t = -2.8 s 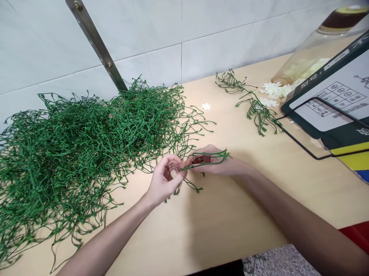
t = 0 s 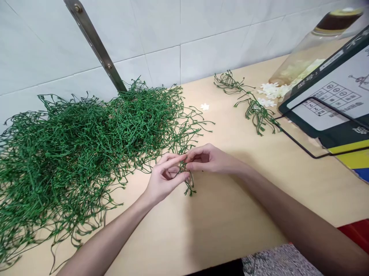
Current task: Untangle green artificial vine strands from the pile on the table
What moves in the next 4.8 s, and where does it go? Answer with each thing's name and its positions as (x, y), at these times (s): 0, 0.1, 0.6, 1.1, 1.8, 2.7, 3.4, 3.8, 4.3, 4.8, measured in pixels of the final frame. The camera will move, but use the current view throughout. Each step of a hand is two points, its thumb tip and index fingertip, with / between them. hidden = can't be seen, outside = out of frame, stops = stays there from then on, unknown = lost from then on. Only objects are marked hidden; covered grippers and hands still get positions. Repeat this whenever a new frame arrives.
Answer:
left hand: (188, 175)/(188, 156) (189, 176)/(188, 155) (188, 174)/(189, 155) (186, 174)/(191, 157) (183, 174)/(192, 158) (184, 173)/(192, 158) (184, 168)/(183, 148) (183, 165)/(186, 156) stops
right hand: (187, 169)/(185, 168) (186, 169)/(183, 169) (186, 165)/(185, 171) (191, 165)/(201, 169) (192, 164)/(209, 164) (192, 164)/(212, 161) (187, 157)/(190, 159) (183, 165)/(184, 167) (187, 164)/(189, 166) (188, 163)/(191, 160)

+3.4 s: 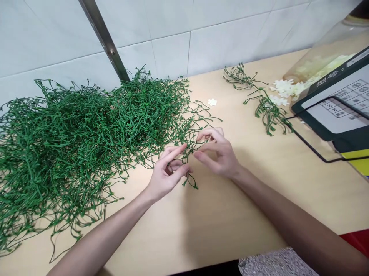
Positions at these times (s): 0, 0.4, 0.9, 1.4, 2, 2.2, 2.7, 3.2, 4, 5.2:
left hand: (189, 166)/(189, 144) (188, 162)/(192, 152) (187, 162)/(193, 153) (187, 163)/(193, 153) (189, 166)/(193, 154) (186, 165)/(193, 155) (187, 163)/(190, 158) (190, 166)/(192, 158) (192, 170)/(194, 153) (193, 177)/(194, 149)
right hand: (192, 154)/(195, 156) (188, 162)/(188, 163) (192, 161)/(194, 163) (194, 160)/(197, 157) (192, 170)/(193, 161) (191, 160)/(192, 155) (205, 135)/(201, 152) (193, 156)/(192, 156) (195, 170)/(198, 159) (192, 166)/(198, 154)

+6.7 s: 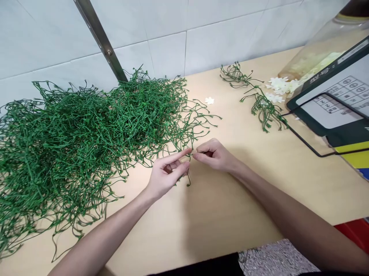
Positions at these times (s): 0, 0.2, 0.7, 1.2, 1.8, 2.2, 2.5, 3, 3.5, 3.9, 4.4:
small green vine sprig: (190, 159) (189, 160) (188, 160) (188, 167) (184, 170) (183, 167) (183, 165) (184, 165) (184, 164) (186, 166) (186, 167)
left hand: (191, 165)/(191, 149) (191, 168)/(191, 149) (190, 165)/(182, 156) (193, 158)/(184, 165) (182, 156)/(178, 178) (181, 153)/(180, 170) (180, 153)/(180, 166) (183, 155)/(176, 170) (182, 154)/(177, 165) (185, 156)/(177, 167) (189, 158)/(181, 168)
right hand: (193, 155)/(213, 157) (193, 156)/(213, 159) (191, 157)/(211, 161) (190, 161)/(204, 170) (191, 154)/(213, 158) (194, 140)/(196, 130) (187, 167)/(191, 170) (185, 173)/(187, 176) (185, 164)/(183, 168) (186, 170)/(190, 177) (188, 173)/(185, 177)

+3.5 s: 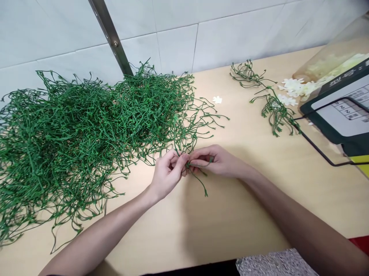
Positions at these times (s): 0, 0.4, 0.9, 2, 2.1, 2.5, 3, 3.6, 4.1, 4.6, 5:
left hand: (187, 155)/(180, 166) (190, 157)/(180, 168) (193, 159)/(184, 169) (196, 162)/(186, 165) (197, 164)/(187, 167) (197, 165)/(187, 169) (187, 158)/(178, 163) (187, 156)/(178, 162) stops
right hand: (189, 165)/(186, 169) (190, 171)/(193, 178) (192, 175)/(188, 179) (194, 180)/(197, 173) (195, 180)/(199, 174) (196, 177)/(204, 175) (195, 170)/(198, 173) (185, 168)/(190, 169) (193, 159)/(197, 159) (196, 160)/(190, 159) (197, 158)/(201, 167)

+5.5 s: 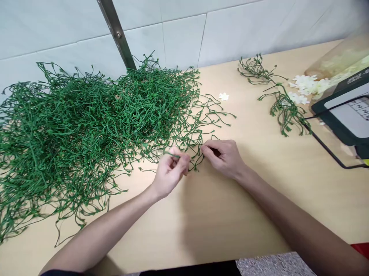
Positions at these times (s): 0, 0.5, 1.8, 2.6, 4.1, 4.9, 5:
small green vine sprig: (192, 158) (200, 173) hidden hidden hidden hidden hidden
long branched green vine stem: (277, 91) (277, 91) (277, 91) (268, 89) (214, 205) (204, 197) (205, 196)
left hand: (186, 156)/(181, 164) (206, 185)/(188, 195) (222, 143)/(218, 127) (154, 90)/(147, 81) (220, 147)/(208, 134) (228, 149)/(209, 130) (232, 155)/(210, 133)
right hand: (202, 147)/(206, 159) (222, 135)/(207, 136) unknown

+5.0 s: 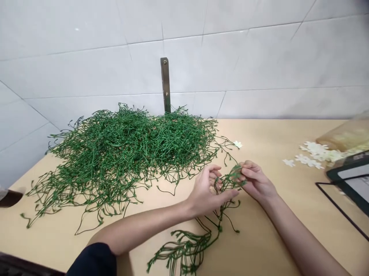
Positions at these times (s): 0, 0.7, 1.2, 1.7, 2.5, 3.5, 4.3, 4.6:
long branched green vine stem: (213, 225) (210, 217) (210, 217) (210, 216) (211, 218) (211, 218) (206, 215) (206, 214)
left hand: (241, 194)/(223, 171) (224, 174)/(210, 170) (223, 174)/(214, 172) (224, 177)/(212, 170) (228, 178)/(217, 176) (220, 181)/(219, 178) (220, 169)/(209, 168) (219, 169)/(209, 165)
right hand: (238, 170)/(245, 171) (236, 163)/(227, 167) (225, 182)/(224, 173) (224, 179)/(220, 173) (221, 180)/(222, 176) (224, 183)/(222, 179) (224, 180)/(219, 171) (226, 176)/(224, 169)

